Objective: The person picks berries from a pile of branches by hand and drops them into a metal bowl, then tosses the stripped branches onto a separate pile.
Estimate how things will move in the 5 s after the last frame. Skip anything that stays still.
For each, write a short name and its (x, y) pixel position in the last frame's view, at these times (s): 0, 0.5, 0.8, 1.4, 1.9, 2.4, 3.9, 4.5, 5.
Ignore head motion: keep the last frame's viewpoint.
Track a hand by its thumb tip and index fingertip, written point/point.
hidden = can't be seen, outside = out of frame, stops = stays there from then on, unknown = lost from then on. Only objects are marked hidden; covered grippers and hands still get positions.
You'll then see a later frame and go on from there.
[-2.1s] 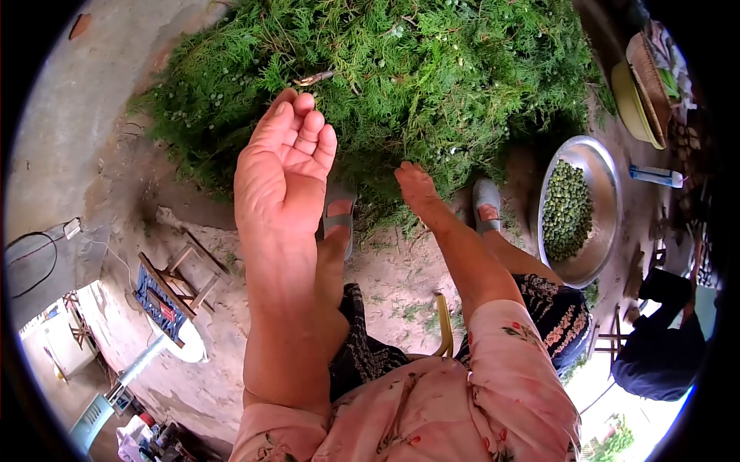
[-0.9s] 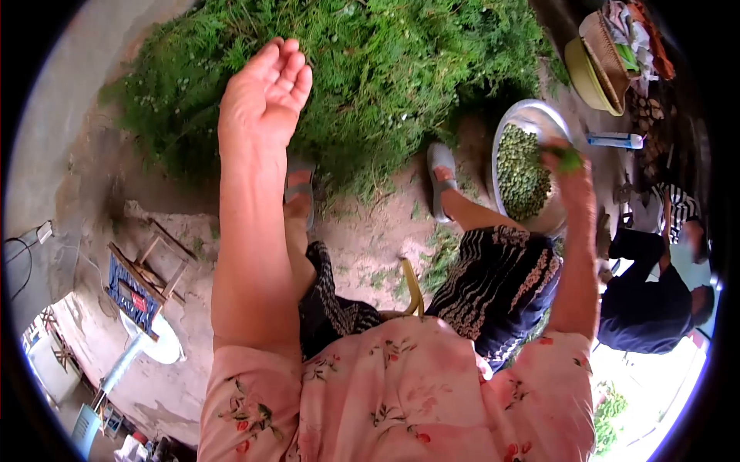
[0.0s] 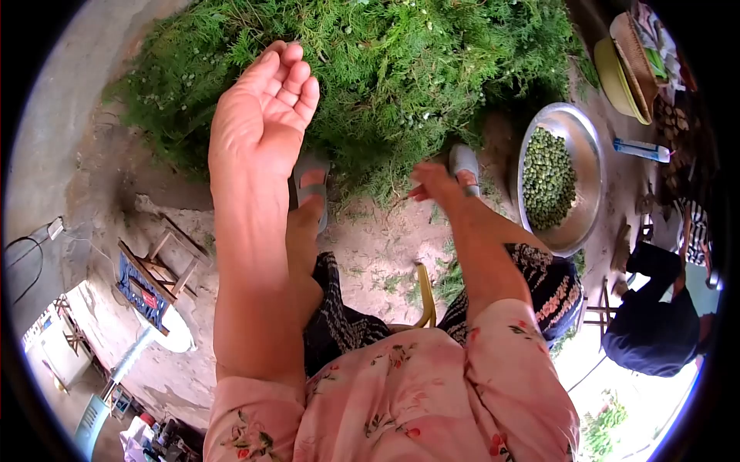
cypress branch with berry cluster: (387, 171) (366, 150) (396, 127) (369, 117) (376, 103) (397, 96) (444, 128) (429, 121) (435, 125)
left hand: (272, 53)/(282, 50) (279, 54)/(288, 47) (335, 56)/(339, 52) (403, 63)/(386, 69) (363, 35)/(379, 44) (422, 74)/(398, 60) (477, 113)/(450, 88) (455, 106)/(435, 96) (462, 116)/(450, 108)
right hand: (413, 172)/(412, 167) (394, 167)/(393, 167) (415, 155)/(415, 159) (384, 161)/(390, 153) (402, 167)/(411, 161) (503, 84)/(506, 65) (528, 84)/(514, 74) (486, 99)/(481, 95) (488, 101)/(477, 83)

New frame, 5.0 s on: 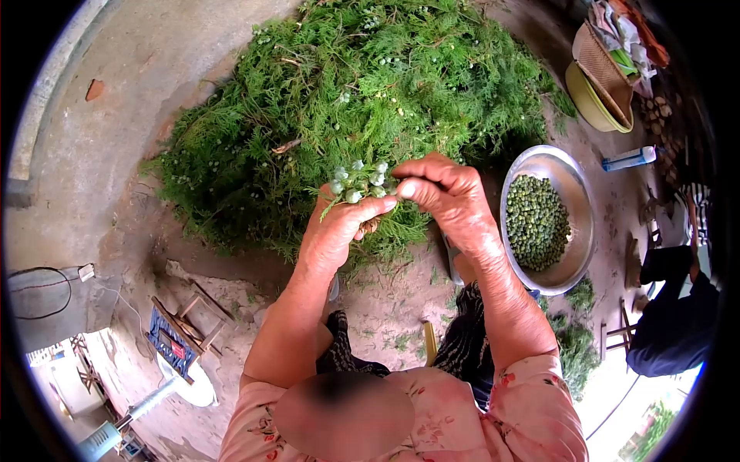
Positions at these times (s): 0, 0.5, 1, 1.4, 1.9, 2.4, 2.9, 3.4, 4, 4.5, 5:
handful of green berries: hidden hidden hidden (433, 174) (425, 185) (432, 183) (438, 180) (431, 185) (436, 188) (439, 191) (430, 219)
left hand: (391, 199)/(386, 194) (398, 209)/(394, 200) (391, 202)/(384, 194) (383, 195)/(371, 185) (388, 208)/(375, 195) (393, 211)/(384, 203) (379, 195)/(369, 183) (381, 194)/(379, 192) (383, 198)/(378, 204) (377, 189)/(367, 182) (387, 197)/(382, 190)
right hand: (404, 186)/(400, 174) (425, 169)/(411, 162) (411, 175)/(408, 177) (442, 152)/(435, 149) (430, 166)/(419, 172) (409, 190)/(395, 190) (440, 159)/(429, 155) (412, 181)/(409, 170) (393, 193)/(393, 181) (445, 162)/(432, 153) (410, 188)/(402, 182)

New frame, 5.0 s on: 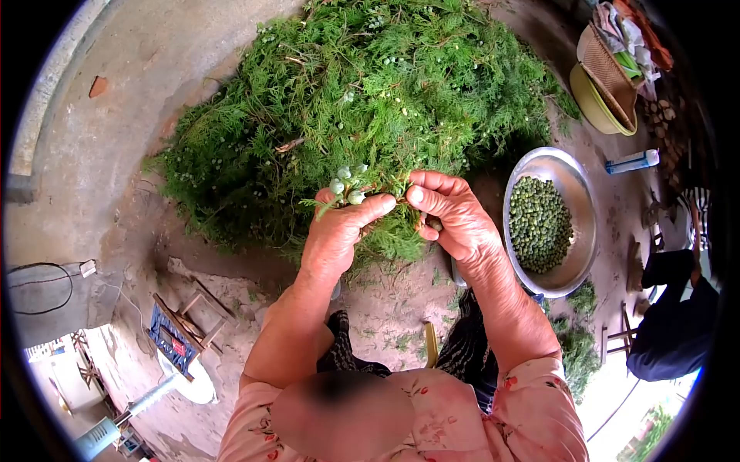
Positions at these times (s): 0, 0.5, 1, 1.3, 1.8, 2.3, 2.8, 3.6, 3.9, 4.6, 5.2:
cypress branch with berry cluster: (376, 213) (372, 212) (376, 211) (383, 215) (387, 217) (386, 220) (386, 219) (380, 223) (379, 225) (399, 225) (407, 226)
handful of green berries: (432, 219) (429, 220) (439, 204) (448, 208) (453, 185) (455, 191) (457, 197) (442, 205) (440, 190) (500, 190) (563, 238)
left hand: (390, 197)/(385, 190) (389, 201)/(383, 186) (388, 192)/(382, 192) (400, 203)/(388, 204) (395, 200)/(397, 194) (398, 200)/(399, 194) (395, 206)/(396, 195) (391, 207)/(389, 196) (390, 206)/(387, 192) (405, 205)/(405, 196) (411, 196)/(412, 196)
right hand: (413, 189)/(405, 182) (408, 195)/(401, 182) (427, 182)/(420, 168) (440, 173)/(430, 166) (424, 179)/(425, 177) (402, 193)/(401, 189) (462, 162)/(451, 162) (441, 177)/(426, 176) (420, 197)/(415, 179) (503, 163)/(497, 160) (600, 232)/(590, 230)

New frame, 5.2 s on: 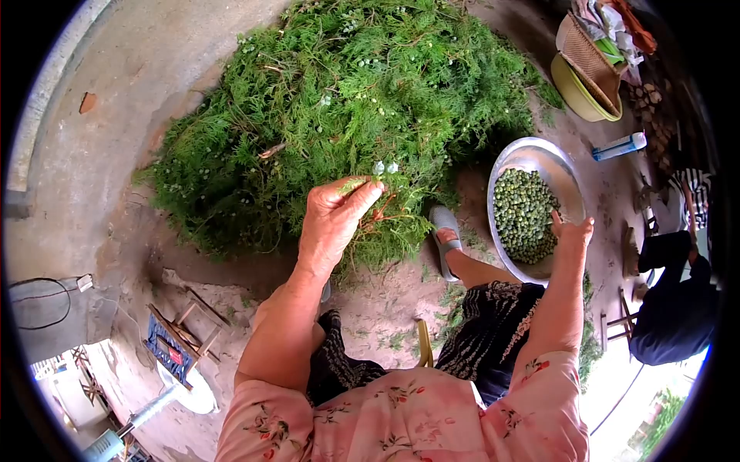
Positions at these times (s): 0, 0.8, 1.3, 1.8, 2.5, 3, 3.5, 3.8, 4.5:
cypress branch with berry cluster: (377, 217) (395, 233) (388, 237) (392, 245) (288, 216) (353, 214) hidden hidden hidden
a few pale green berries: (386, 167) (405, 194) (415, 190) hidden hidden hidden hidden hidden hidden
long cypress branch with pale berries: hidden hidden hidden hidden hidden hidden hidden (408, 157) (409, 127)
left hand: (379, 187)/(381, 188) (399, 208)/(396, 203) (392, 206)/(395, 196) (406, 211)/(408, 211) (293, 183)/(310, 160) (290, 157)/(312, 153) (244, 162)/(255, 163) (343, 226)/(349, 223) (394, 284)/(401, 266)
right hand: (588, 216)/(577, 216) (412, 200)/(405, 185) (430, 185)/(414, 174) (424, 197)/(416, 195) (571, 200)/(572, 193) (373, 256)/(376, 236) (565, 320)/(567, 320) (564, 329)/(569, 332) (418, 162)/(430, 155)

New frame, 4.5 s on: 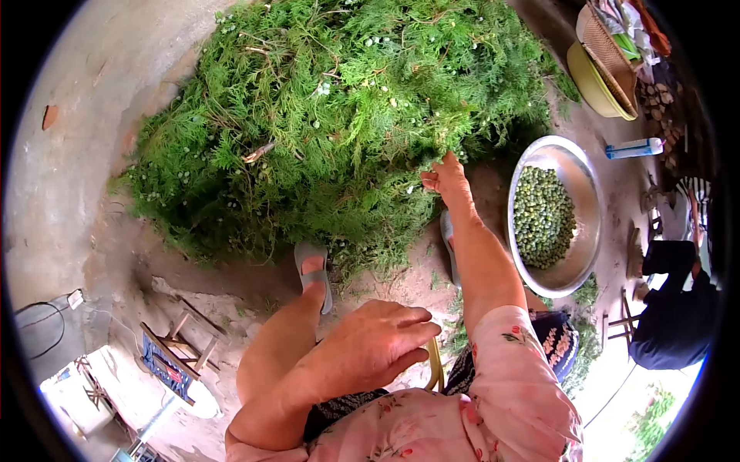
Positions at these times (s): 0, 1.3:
left hand: (425, 354)/(434, 333) (381, 445)/(381, 397)
right hand: (433, 162)/(445, 153) (414, 384)/(412, 389)

